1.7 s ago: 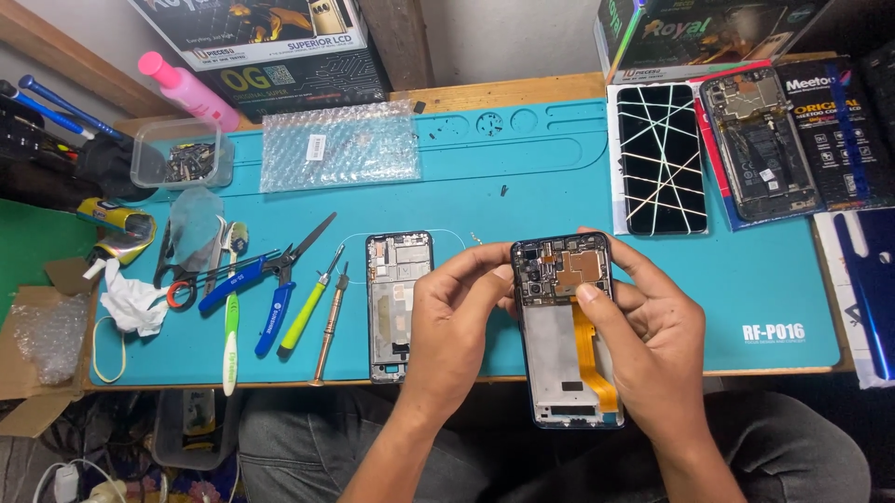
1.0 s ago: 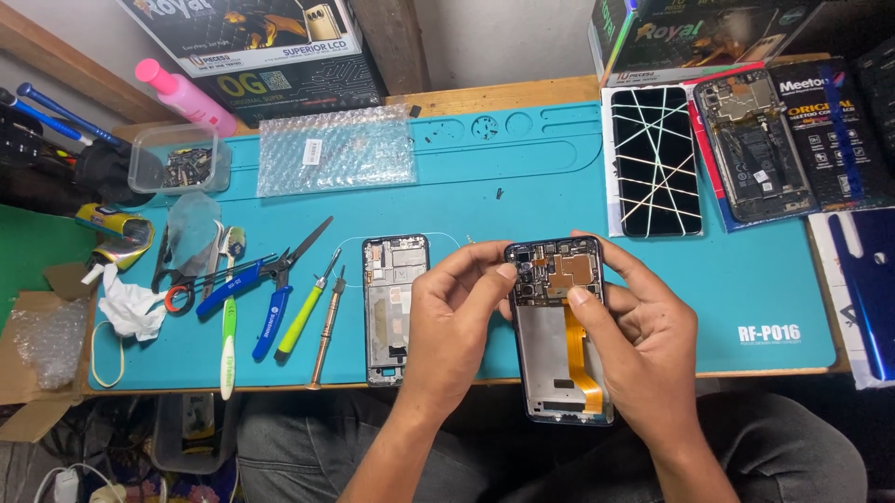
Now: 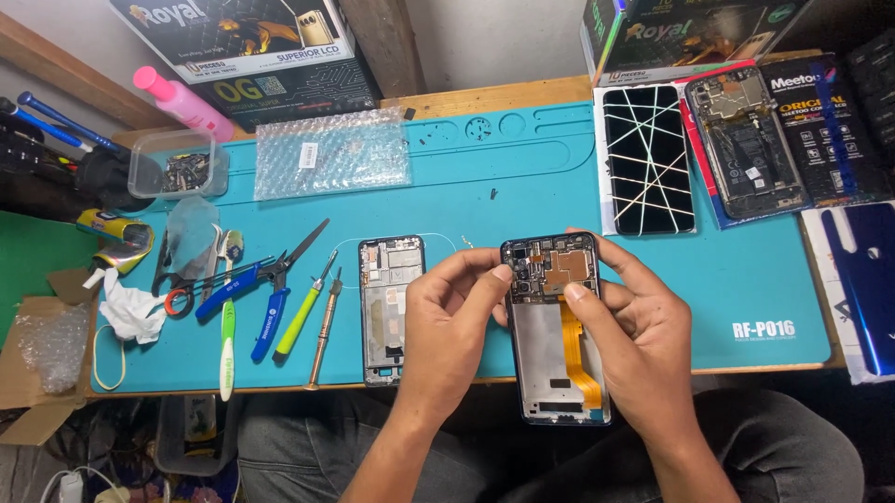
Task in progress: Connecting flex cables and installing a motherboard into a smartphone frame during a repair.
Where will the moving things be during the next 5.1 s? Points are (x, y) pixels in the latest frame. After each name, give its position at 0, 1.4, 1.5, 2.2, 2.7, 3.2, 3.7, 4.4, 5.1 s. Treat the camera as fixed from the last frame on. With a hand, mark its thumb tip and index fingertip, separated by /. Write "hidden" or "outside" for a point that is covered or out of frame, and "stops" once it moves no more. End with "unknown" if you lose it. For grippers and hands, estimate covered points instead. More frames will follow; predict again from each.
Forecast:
phone frame with motherboard and orange flex cable: (555, 328) (562, 312) (562, 311) (561, 326) (566, 330) stops
left hand: (506, 269)/(514, 270) (457, 243)/(459, 241) (455, 240)/(452, 246) (516, 277)/(517, 275) (526, 277)/(523, 285) (527, 279)/(525, 291) (533, 280)/(531, 291) (517, 277)/(525, 265) (527, 284)/(528, 287)
right hand: (572, 287)/(572, 233) (577, 267)/(579, 223) (577, 267)/(578, 224) (559, 286)/(564, 245) (559, 287)/(570, 250) (560, 283)/(570, 254) (567, 281)/(575, 255) (561, 281)/(566, 246) (554, 286)/(568, 261)

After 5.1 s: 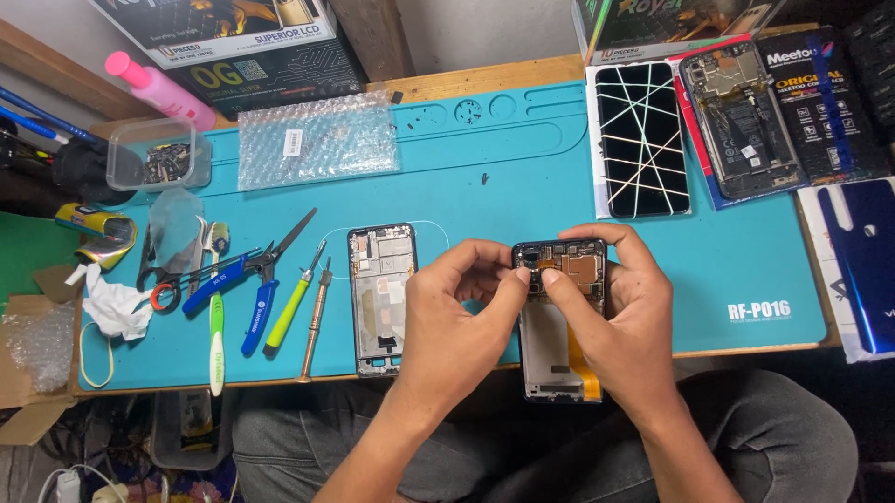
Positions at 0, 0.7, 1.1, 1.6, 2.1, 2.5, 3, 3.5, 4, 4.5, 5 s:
phone frame with motherboard and orange flex cable: (559, 320) (544, 326) (532, 334) (541, 337) (552, 341) (538, 327) (527, 330) (543, 322) (541, 324) (526, 322) (541, 305)
left hand: (520, 269)/(521, 272) (502, 265)/(500, 275) (509, 268)/(504, 269) (517, 267)/(512, 276) (511, 261)/(517, 273) (505, 258)/(506, 258) (531, 280)/(507, 265) (483, 287)/(502, 269) (495, 288)/(497, 266) (528, 275)/(501, 261) (510, 295)/(508, 277)
right hand: (549, 271)/(562, 245) (551, 273)/(538, 213) (535, 287)/(526, 223) (547, 289)/(527, 234) (553, 286)/(532, 234) (580, 272)/(540, 234) (573, 283)/(533, 235) (568, 275)/(545, 221) (574, 272)/(543, 220) (586, 280)/(539, 220) (581, 269)/(564, 218)

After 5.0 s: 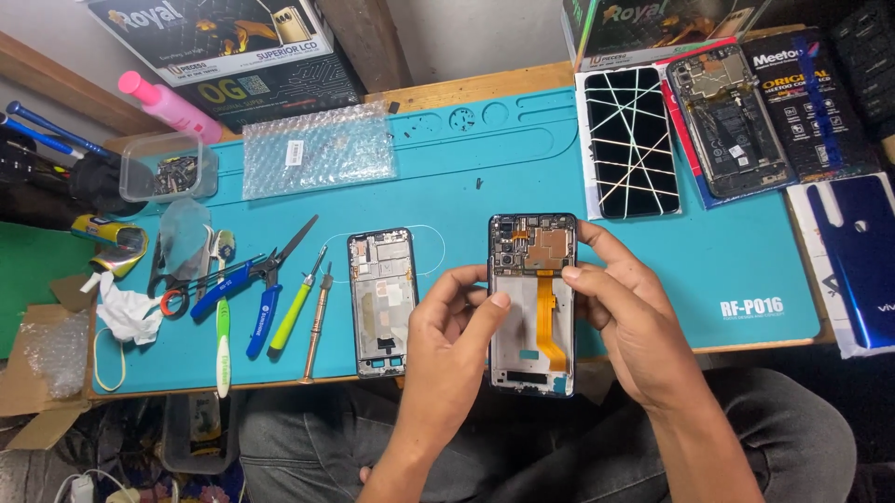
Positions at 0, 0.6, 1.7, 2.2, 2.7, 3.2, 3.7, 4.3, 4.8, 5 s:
phone frame with motherboard and orange flex cable: (533, 305) (526, 289) (519, 300) (527, 306) (523, 303) (513, 305) (511, 303) (512, 305) (508, 309) (520, 315)
left hand: (502, 295)/(500, 278) (524, 318)/(482, 258) (487, 292)/(466, 262) (503, 303)/(509, 293) (523, 296)/(533, 278) (522, 300)/(525, 281) (519, 296)/(515, 283) (519, 301)/(520, 286) (508, 307)/(509, 299) (472, 315)/(456, 286)
right hand: (569, 268)/(555, 220) (569, 288)/(567, 204) (541, 302)/(545, 213) (543, 284)/(554, 213) (547, 281)/(543, 214) (542, 289)/(531, 219) (541, 292)/(535, 220) (545, 278)/(530, 226) (541, 281)/(527, 228) (553, 274)/(532, 230)

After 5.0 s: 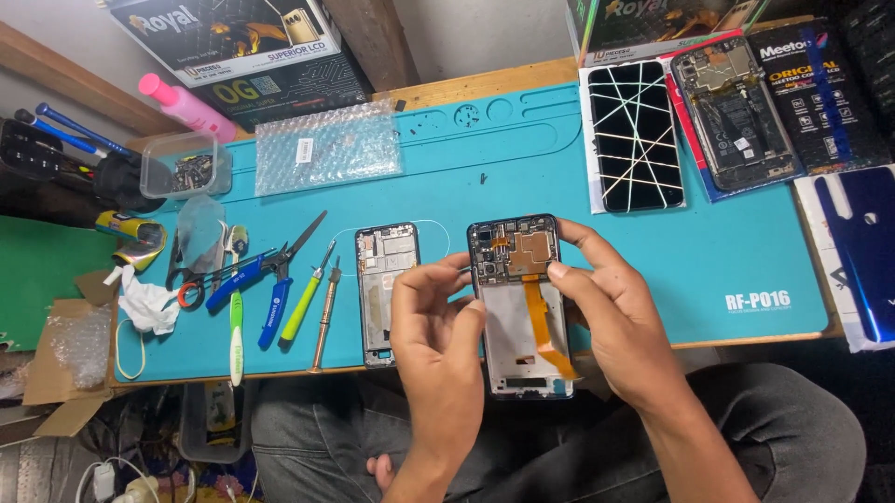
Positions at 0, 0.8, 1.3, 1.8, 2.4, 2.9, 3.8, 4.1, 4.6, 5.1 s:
phone frame with motherboard and orange flex cable: (522, 306) (536, 317) (532, 315) (548, 287) (567, 262) (560, 264) (564, 255) (566, 253) (576, 253) (575, 259)
left hand: (474, 305)/(458, 277) (473, 253)/(490, 254) (505, 254)/(493, 255) (503, 275)/(508, 256) (526, 323)/(534, 318) (518, 327)/(541, 318) (516, 320)/(536, 311) (516, 322)/(520, 301) (540, 371)/(556, 328) (580, 377)/(583, 344)
right hand: (554, 265)/(534, 223) (537, 272)/(531, 238) (536, 272)/(531, 239) (571, 241)/(567, 207) (606, 227)/(615, 192) (616, 222)/(534, 198) (618, 219)/(543, 195) (630, 216)/(550, 187) (640, 218)/(561, 184) (638, 220)/(560, 186)

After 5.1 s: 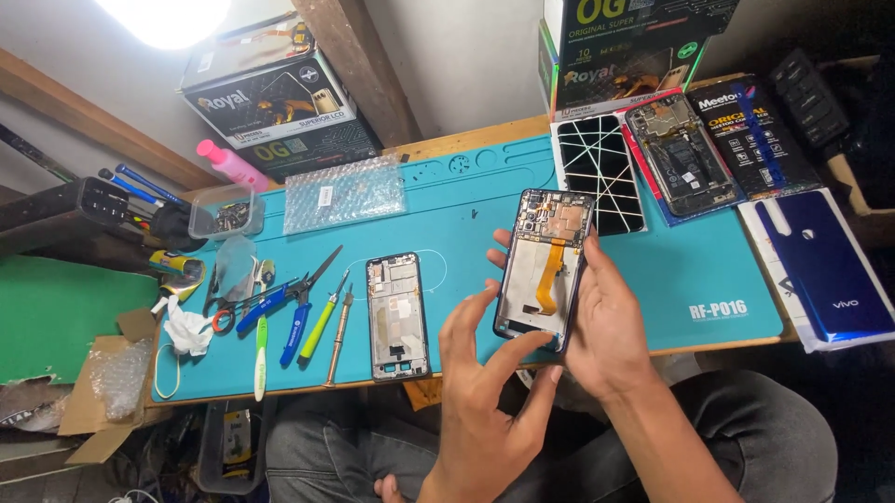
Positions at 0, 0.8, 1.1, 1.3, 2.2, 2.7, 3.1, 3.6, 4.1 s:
phone frame with motherboard and orange flex cable: (544, 270) (517, 294) (497, 296) (498, 301) stops
left hand: (550, 365)/(548, 335) (403, 378)/(394, 362) (385, 378)/(370, 361) (414, 377)/(371, 351) (405, 375)/(357, 352) (420, 371)/(372, 350) (426, 372)/(385, 349) (476, 340)/(467, 319) (478, 326)/(467, 312)
right hand: (588, 234)/(529, 212) (530, 269)/(540, 245) (513, 278)/(517, 245) (505, 282)/(517, 243) (530, 271)/(544, 235) (530, 270)/(541, 237) (540, 263)/(545, 230) (538, 264)/(534, 237) (534, 280)/(538, 251)

